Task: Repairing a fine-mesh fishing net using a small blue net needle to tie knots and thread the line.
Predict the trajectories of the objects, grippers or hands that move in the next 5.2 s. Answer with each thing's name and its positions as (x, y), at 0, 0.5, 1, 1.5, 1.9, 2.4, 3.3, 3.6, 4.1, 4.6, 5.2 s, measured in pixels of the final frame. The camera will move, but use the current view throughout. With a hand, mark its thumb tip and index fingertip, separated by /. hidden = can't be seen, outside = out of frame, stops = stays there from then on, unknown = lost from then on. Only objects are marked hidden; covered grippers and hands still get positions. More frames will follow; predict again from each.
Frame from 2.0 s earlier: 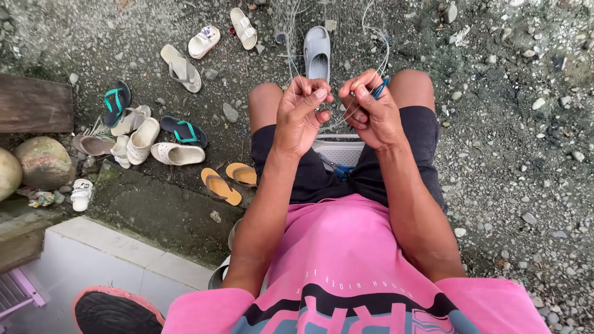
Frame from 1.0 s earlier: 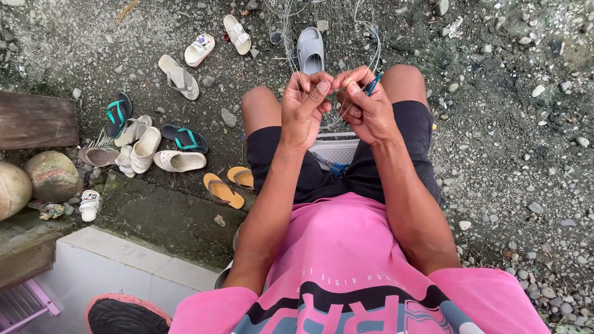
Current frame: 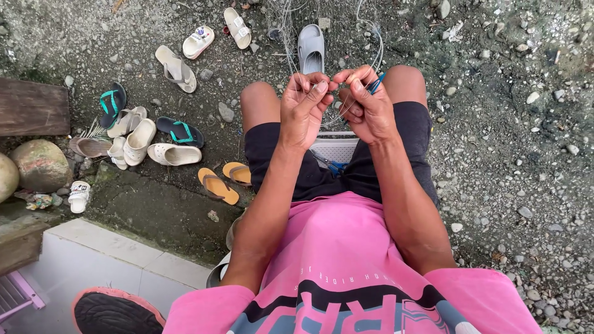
small blue net needle: (374, 85) (372, 86) (368, 86) (361, 86) (355, 86) (353, 112) (326, 76) (323, 72) (271, 106) (256, 224) (300, 62)
white fine-mesh fishing net with edge cord: (329, 26) (324, 28) (321, 31) (317, 31) (300, 33) (291, 28) (292, 11) (279, 8) outside outside (251, 20)
left hand: (323, 84)/(308, 88) (318, 82)/(305, 88) (317, 82)/(306, 87) (308, 84)/(298, 91) (300, 85)/(288, 93) (290, 75)/(280, 83) (302, 81)/(290, 90) (301, 76)/(288, 86) (281, 69)/(272, 84) (277, 77)/(252, 85) (271, 82)/(263, 95)
right hand: (354, 82)/(352, 83) (352, 83)/(351, 84) (349, 82)/(347, 82) (339, 82)/(337, 81) (357, 78)/(349, 70) (353, 113)/(364, 107) (315, 74)/(322, 64) (318, 70)/(325, 62) (252, 171)/(247, 164) (240, 248)/(235, 250) (293, 65)/(298, 65)

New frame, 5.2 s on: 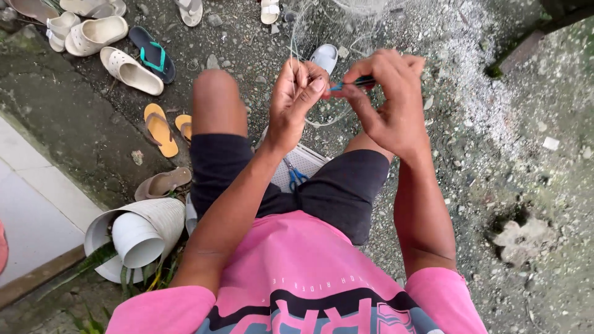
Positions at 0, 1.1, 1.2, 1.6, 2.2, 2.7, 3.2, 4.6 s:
small blue net needle: (353, 84) (324, 59) (327, 30) outside outside (315, 4) (287, 146) (274, 130)
white fine-mesh fishing net with edge cord: (336, 26) (284, 12) (272, 11) (253, 10) outside outside outside outside
left hand: (318, 84)/(303, 89) (273, 50)/(259, 53) (264, 48)/(252, 50) (250, 44)/(242, 48) (245, 45)/(240, 50) (246, 47)/(236, 52) (243, 60)/(233, 60) (283, 46)/(291, 47)
right hand: (346, 84)/(349, 86) (301, 63)/(299, 66) (296, 38)/(294, 39) outside outside outside (268, 136)/(258, 127) (258, 127)/(251, 100)

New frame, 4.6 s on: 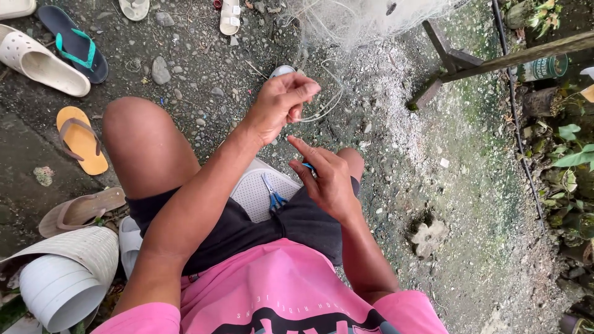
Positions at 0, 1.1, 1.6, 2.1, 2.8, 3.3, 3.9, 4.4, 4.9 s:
small blue net needle: (310, 168) (337, 89) (334, 65) (356, 91) (375, 114) (385, 129) (347, 101) (314, 155) (368, 143)
white fine-mesh fishing net with edge cord: (362, 20) (358, 18) outside (332, 2) (353, 26) (367, 41) (374, 36) (374, 32) (358, 34)
left hand: (316, 86)/(317, 85) (316, 95)/(318, 87) (311, 73)/(319, 64) (307, 75)/(310, 78) (312, 78)/(318, 81) (320, 94)/(321, 99) (323, 109)/(318, 103) (321, 103)/(315, 93) (314, 82)/(306, 80)
right hand: (289, 163)/(288, 137) (331, 80)/(339, 85) (294, 96)/(325, 78) (339, 104)/(353, 97) (349, 114)/(340, 106) (368, 114)/(373, 87) (352, 102)/(349, 96) (294, 182)/(284, 175) (346, 135)/(341, 132)

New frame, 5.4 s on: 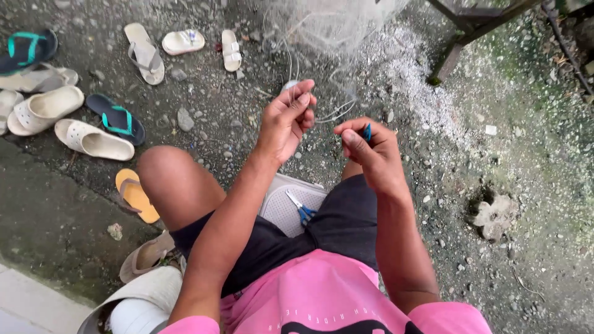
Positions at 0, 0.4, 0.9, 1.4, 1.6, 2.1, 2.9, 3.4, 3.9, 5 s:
small blue net needle: (368, 134) (380, 134) (376, 128) (332, 140) (323, 157) (328, 141) (334, 119) (345, 119) (401, 128) (373, 169)
white fine-mesh fishing net with edge cord: (325, 26) (329, 17) (339, 11) (334, 4) (335, 9) (345, 5) (352, 8) (350, 11) (353, 8) (364, 40)
left hand: (307, 95)/(309, 85) (318, 105)/(323, 100) (301, 112)/(292, 103) (285, 100)/(269, 106) (305, 112)/(281, 112) (264, 118)/(279, 112) (263, 116)/(295, 122) (318, 121)/(312, 118) (314, 115)/(313, 113) (332, 130)/(328, 128)
right hand: (345, 131)/(337, 129) (358, 132)/(348, 131) (354, 130)/(346, 125) (318, 144)/(301, 134) (308, 162)/(293, 152) (327, 147)/(319, 139) (324, 122)/(330, 117) (353, 115)/(340, 105) (371, 122)/(360, 120) (357, 157)/(351, 154)

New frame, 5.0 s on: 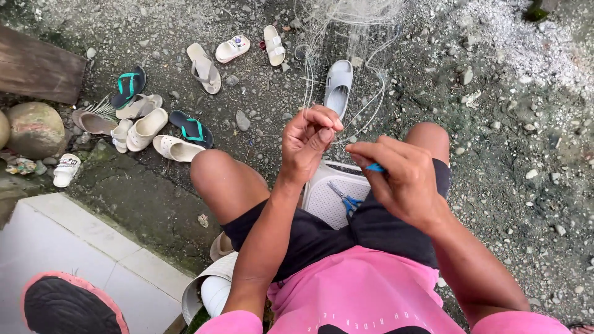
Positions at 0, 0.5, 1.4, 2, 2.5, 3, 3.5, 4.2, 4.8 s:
small blue net needle: (376, 168) (417, 115) (445, 163) (455, 147) (477, 141) (415, 141) (376, 127) (395, 133) (396, 124)
white fine-mesh fishing net with edge cord: (348, 20) (370, 6) outside outside outside outside outside outside outside
left hand: (329, 129)/(327, 127) (345, 103)/(327, 123) (323, 98)/(311, 116) (299, 98)/(289, 103) (362, 86)/(371, 83) (326, 85)/(334, 81) (296, 95)/(293, 79) (329, 89)/(334, 80) (301, 83)/(305, 79)
right hand: (357, 156)/(348, 154) (381, 121)/(375, 121) (414, 149)/(398, 141) (416, 147)/(398, 154) (434, 129)/(416, 126) (378, 126)/(374, 114) (346, 127)/(341, 119) (365, 127)/(358, 125) (347, 114)/(343, 116)

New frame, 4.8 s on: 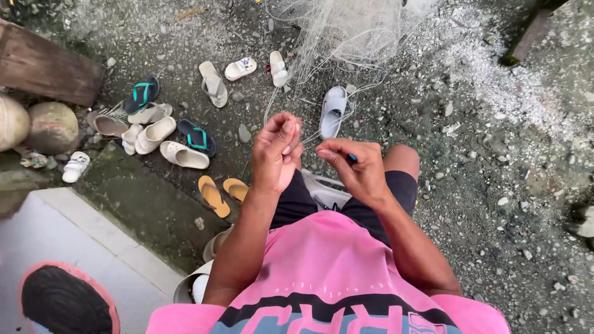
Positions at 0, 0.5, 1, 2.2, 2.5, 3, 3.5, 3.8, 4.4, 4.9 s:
small blue net needle: (352, 159) (371, 230) (270, 243) (289, 121) (281, 132) (240, 305) (312, 176) (322, 163) (351, 144) (349, 140)
white fine-mesh fishing net with edge cord: (348, 35) (323, 51) (303, 46) (297, 29) (300, 10) (302, 22) (319, 31) (332, 27) (315, 47) (329, 57)
left hand: (290, 122)/(293, 120) (293, 127)/(290, 121) (277, 152)/(272, 119) (237, 150)/(283, 113) (236, 150)/(296, 118) (297, 184)/(294, 118) (308, 172)/(296, 114) (315, 158)/(299, 117) (301, 127)/(303, 115) (312, 132)/(317, 121)
right hand: (319, 149)/(316, 151) (338, 222)/(332, 228) (265, 273)/(249, 224) (281, 119)/(289, 115) (279, 144)/(273, 127) (235, 309)/(231, 293) (311, 168)/(308, 157) (325, 166)/(336, 142) (350, 146)/(340, 139) (321, 148)/(327, 125)

